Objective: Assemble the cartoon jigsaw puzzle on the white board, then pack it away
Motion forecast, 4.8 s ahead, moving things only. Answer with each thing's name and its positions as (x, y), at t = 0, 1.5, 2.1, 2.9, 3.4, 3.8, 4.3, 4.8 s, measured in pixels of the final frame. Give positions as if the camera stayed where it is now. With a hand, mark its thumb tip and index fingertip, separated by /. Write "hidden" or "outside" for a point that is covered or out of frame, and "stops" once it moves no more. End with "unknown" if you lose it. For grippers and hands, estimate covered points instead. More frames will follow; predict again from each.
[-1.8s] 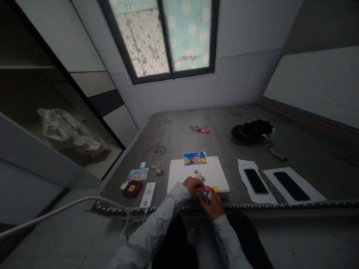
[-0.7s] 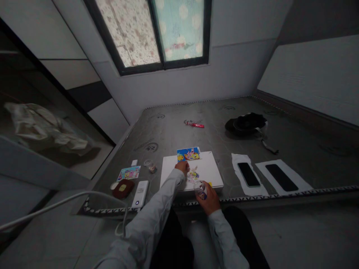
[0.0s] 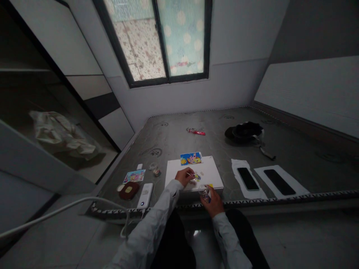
left hand: (193, 179)/(193, 176) (198, 180)/(194, 175) (192, 179)/(191, 176) (198, 192)/(200, 190) (195, 183)/(196, 180) (188, 183)/(190, 175) (187, 181)/(188, 176) (187, 179)/(186, 178)

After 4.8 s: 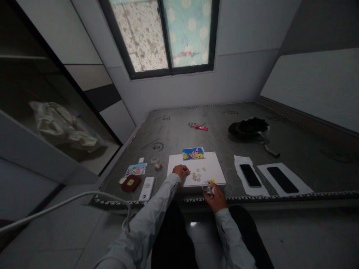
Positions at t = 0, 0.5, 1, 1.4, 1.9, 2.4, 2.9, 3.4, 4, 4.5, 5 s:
left hand: (189, 173)/(188, 172) (187, 179)/(187, 175) (195, 181)/(193, 174) (194, 179)/(192, 174) (192, 179)/(192, 174) (191, 179)/(191, 175) (189, 175)/(189, 173) (202, 180)/(202, 177) (207, 186)/(211, 184) (189, 179)/(189, 172) (188, 177)/(188, 172)

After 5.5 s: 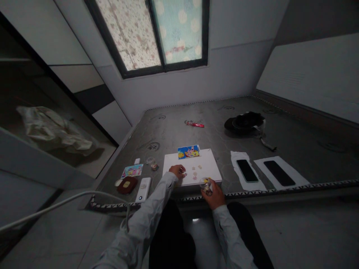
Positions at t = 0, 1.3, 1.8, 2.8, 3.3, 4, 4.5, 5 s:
left hand: (184, 177)/(184, 172) (196, 171)/(195, 169) (204, 180)/(207, 180) (196, 179)/(194, 173) (194, 175)/(194, 173) (196, 172)/(196, 169) (200, 169)/(200, 165) (203, 170)/(204, 165)

